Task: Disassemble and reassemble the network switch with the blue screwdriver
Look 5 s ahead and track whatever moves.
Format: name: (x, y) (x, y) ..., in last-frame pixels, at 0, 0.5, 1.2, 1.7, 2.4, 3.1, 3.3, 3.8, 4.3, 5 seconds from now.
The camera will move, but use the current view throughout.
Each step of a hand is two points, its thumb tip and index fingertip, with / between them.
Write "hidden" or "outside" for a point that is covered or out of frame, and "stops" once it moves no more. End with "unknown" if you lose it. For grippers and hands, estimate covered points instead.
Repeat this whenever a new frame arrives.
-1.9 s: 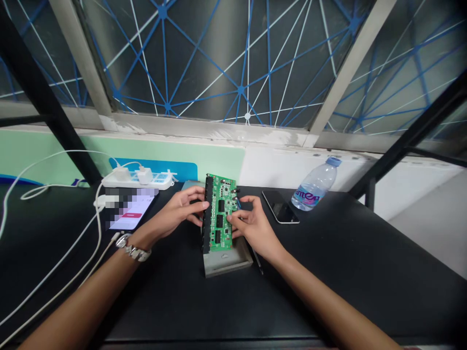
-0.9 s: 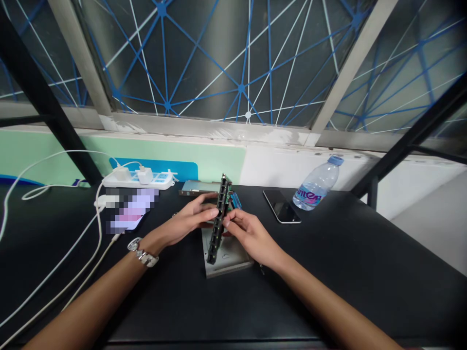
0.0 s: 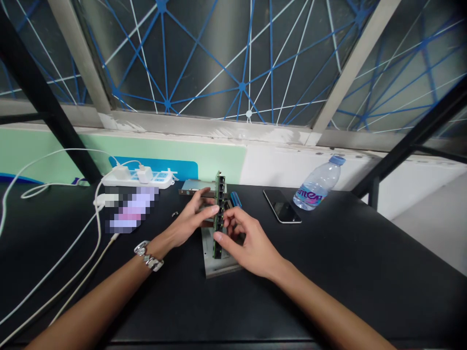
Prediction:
green circuit board: (220, 215) (218, 213) (215, 204) (215, 210) (215, 211) (213, 212) (215, 215) (206, 221) (213, 204) (217, 207)
left hand: (217, 205)/(214, 190) (210, 194)/(217, 193) (196, 183)/(200, 203) (192, 180)/(200, 202) (192, 180)/(203, 196) (208, 198)/(204, 209) (209, 199)/(210, 208) (218, 211)/(220, 202) (206, 194)/(206, 199) (207, 196)/(204, 200)
right hand: (216, 234)/(222, 225) (220, 231)/(224, 228) (229, 218)/(227, 222) (229, 216)/(234, 220) (238, 215)/(233, 205) (225, 226)/(230, 196) (215, 245)/(226, 200) (206, 284)/(210, 208) (229, 249)/(223, 197) (232, 215)/(230, 197)

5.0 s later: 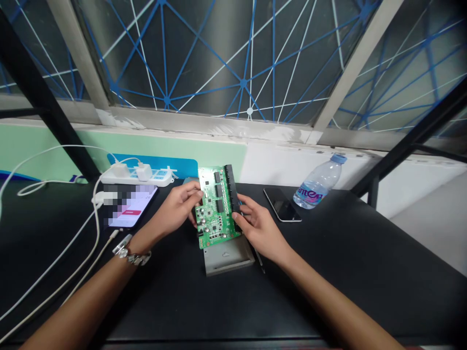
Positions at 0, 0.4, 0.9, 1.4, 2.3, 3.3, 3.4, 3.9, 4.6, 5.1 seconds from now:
green circuit board: (217, 205) (221, 214) (223, 230) (222, 229) (228, 215) (227, 208) (224, 211) (226, 228) (212, 210) (211, 208)
left hand: (208, 194)/(205, 198) (214, 203)/(215, 190) (223, 216)/(223, 191) (223, 208)/(221, 192) (221, 235)/(231, 206) (223, 232)/(229, 198) (221, 220)/(225, 195) (229, 209)/(222, 189) (211, 196)/(218, 192) (213, 193)/(216, 188)
right hand: (233, 213)/(230, 196) (228, 217)/(219, 201) (224, 228)/(214, 207) (223, 231)/(214, 208) (231, 216)/(229, 203) (239, 206)/(239, 206) (235, 208)/(235, 212) (221, 226)/(217, 223) (210, 254)/(220, 194) (208, 248)/(218, 195)

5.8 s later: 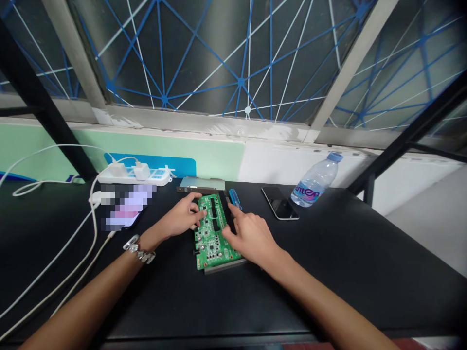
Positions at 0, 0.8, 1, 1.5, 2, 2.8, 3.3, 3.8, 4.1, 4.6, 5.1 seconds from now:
gray metal switch case tray: (224, 264) (224, 264) (224, 264) (224, 264) (222, 240) stops
blue screwdriver: (239, 205) (239, 205) (239, 205) (239, 205) (239, 205) (239, 205) (239, 205) (239, 209) (240, 207) (273, 190) (276, 191)
left hand: (209, 212)/(204, 199) (209, 218)/(206, 202) (209, 221)/(207, 203) (210, 221)/(207, 202) (193, 203)/(194, 203) (171, 209)/(174, 212) (201, 205)/(203, 208) (210, 206)/(210, 208) (212, 205)/(209, 207) (212, 201)/(211, 202) (209, 199)/(209, 200)
right hand: (229, 226)/(229, 204) (234, 230)/(228, 211) (234, 232)/(227, 216) (236, 233)/(229, 226) (238, 233)/(239, 219) (237, 236)/(235, 225) (236, 243)/(231, 223) (244, 225)/(249, 226) (240, 219)/(245, 222) (247, 193)/(250, 195) (250, 191)/(252, 193)

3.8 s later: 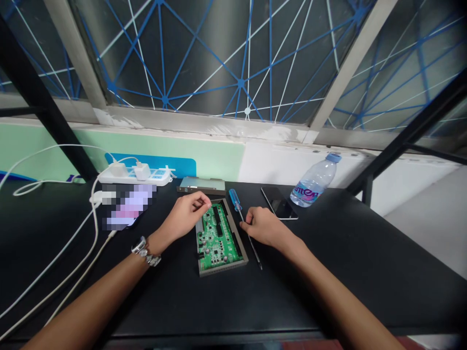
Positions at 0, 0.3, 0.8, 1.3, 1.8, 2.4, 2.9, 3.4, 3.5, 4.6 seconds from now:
blue screwdriver: (239, 208) (240, 206) (271, 189) (275, 190) (277, 189) (238, 155) (229, 162) stops
left hand: (210, 205)/(210, 208) (212, 204)/(209, 206) (213, 201)/(212, 202) (209, 198)/(210, 199) (211, 199)/(211, 200) (225, 196)/(225, 193) (226, 196)/(225, 198) (224, 198)/(225, 200) (224, 198)/(226, 200) (226, 196)/(226, 193)
right hand: (243, 224)/(249, 225) (240, 219)/(245, 221) (247, 192)/(250, 194) (250, 191)/(252, 193) (251, 191)/(249, 191) (228, 172)/(230, 178) (223, 176)/(223, 182) (222, 179)/(225, 185) (221, 180)/(225, 185) (220, 183)/(221, 184)

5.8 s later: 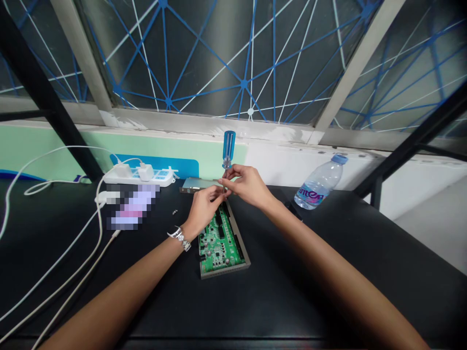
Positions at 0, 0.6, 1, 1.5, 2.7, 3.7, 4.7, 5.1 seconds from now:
left hand: (228, 193)/(228, 195) (231, 195)/(228, 193) (228, 193)/(231, 195) (229, 195)/(225, 196) (227, 194)/(232, 193) (223, 199)/(227, 196) (208, 203)/(215, 205) (184, 198)/(186, 200)
right hand: (221, 181)/(225, 180) (222, 182)/(225, 183) (219, 182)/(219, 178) (221, 181)/(227, 183) (224, 169)/(232, 170) (228, 171)/(233, 170) (222, 169)/(231, 169) (220, 172)/(222, 172)

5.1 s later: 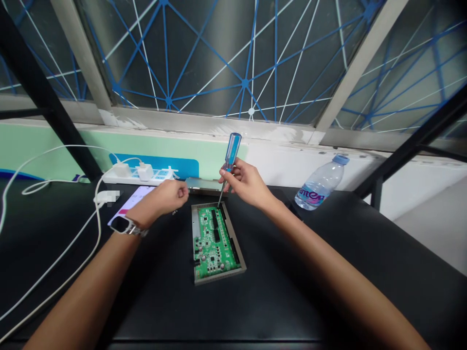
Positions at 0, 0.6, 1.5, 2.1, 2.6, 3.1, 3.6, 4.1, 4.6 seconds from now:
green circuit board: (216, 242) (216, 242) (216, 242) (216, 242) (216, 242) (216, 242) (216, 242) (233, 244) (232, 244)
gray metal switch case tray: (217, 243) (217, 243) (217, 243) (217, 243) (217, 243) (217, 243) (217, 243) (234, 245) (233, 245)
blue screwdriver: (228, 166) (236, 162) (239, 163) (242, 161) (241, 162) (240, 160) (238, 162) (230, 166) (222, 169)
left hand: (184, 198)/(187, 200) (170, 210)/(176, 212) (206, 211)/(204, 206) (206, 209)/(207, 202) (206, 209)/(207, 203) (211, 207)/(211, 203) (199, 204)/(200, 208) (213, 205)/(214, 208) (210, 205)/(213, 208)
right hand: (221, 172)/(223, 172) (227, 164)/(229, 165) (227, 163)/(236, 165) (230, 162)/(237, 163) (230, 162)/(237, 164) (228, 162)/(235, 164) (227, 164)/(233, 165) (220, 169)/(225, 168) (214, 173)/(217, 171)

